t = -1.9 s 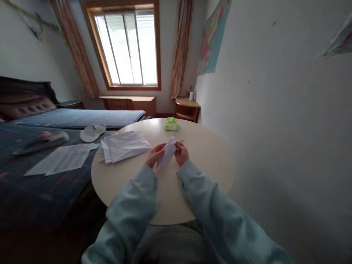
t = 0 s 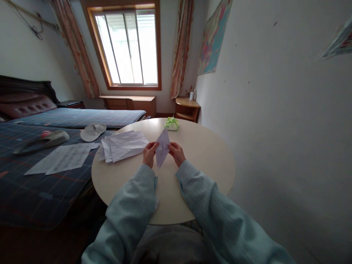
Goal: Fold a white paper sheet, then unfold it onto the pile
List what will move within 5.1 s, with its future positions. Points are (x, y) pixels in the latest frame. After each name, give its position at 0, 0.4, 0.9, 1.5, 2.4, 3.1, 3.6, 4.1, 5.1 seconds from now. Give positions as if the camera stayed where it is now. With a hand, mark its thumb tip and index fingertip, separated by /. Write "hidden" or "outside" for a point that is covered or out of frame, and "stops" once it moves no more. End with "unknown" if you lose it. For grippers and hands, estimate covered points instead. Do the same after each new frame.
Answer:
left hand: (159, 143)/(157, 144) (161, 146)/(160, 144) (160, 147)/(159, 145) (164, 148)/(161, 144) (161, 146)/(158, 146) (158, 143)/(155, 142) (158, 145)/(155, 143) unknown
right hand: (167, 145)/(169, 144) (168, 146)/(169, 144) (167, 148)/(169, 147) (167, 148)/(169, 147) (173, 143)/(174, 143) (172, 145)/(172, 143) (170, 145)/(173, 142) (169, 145)/(175, 141) (175, 146)/(179, 143)

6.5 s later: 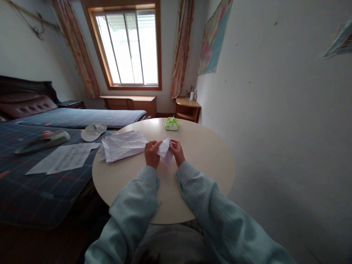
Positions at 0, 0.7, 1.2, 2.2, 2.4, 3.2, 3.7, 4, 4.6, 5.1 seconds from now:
left hand: (160, 147)/(162, 142) (160, 146)/(161, 140) (164, 147)/(166, 142) (164, 150)/(170, 146) (164, 149)/(169, 145) (156, 147)/(160, 140) (155, 146)/(158, 139) (153, 143)/(150, 137) (159, 153)/(157, 142) (170, 158)/(169, 152)
right hand: (168, 146)/(171, 141) (175, 145)/(176, 142) (173, 141)/(170, 144) (181, 141)/(180, 145) (181, 141)/(182, 145) (176, 140)/(180, 137) (168, 148)/(176, 139) (175, 144)/(180, 139) (184, 153)/(183, 150) (171, 159)/(172, 152)

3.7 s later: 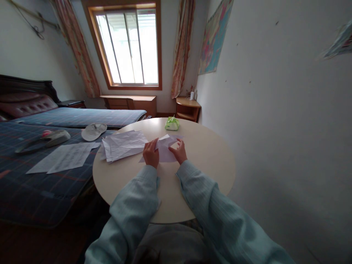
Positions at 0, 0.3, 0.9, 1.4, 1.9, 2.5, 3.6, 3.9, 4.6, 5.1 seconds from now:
creased white paper sheet: (166, 150) (166, 147) (169, 154) (168, 153) (172, 152) (150, 131) (175, 160) (174, 162) (173, 161) (162, 143)
left hand: (155, 145)/(158, 139) (153, 142)/(150, 137) (159, 153)/(157, 142) (170, 157)/(169, 151) (162, 155)/(156, 146) (150, 145)/(150, 134) (176, 161)/(178, 154) (173, 160)/(167, 152) (161, 155)/(154, 145) (148, 146)/(148, 138)
right hand: (168, 147)/(176, 139) (175, 144)/(181, 139) (184, 153)/(184, 150) (171, 159)/(172, 152) (180, 157)/(181, 150) (199, 143)/(198, 142) (178, 160)/(175, 153) (179, 157)/(180, 150) (181, 156)/(183, 148) (186, 150)/(187, 147)

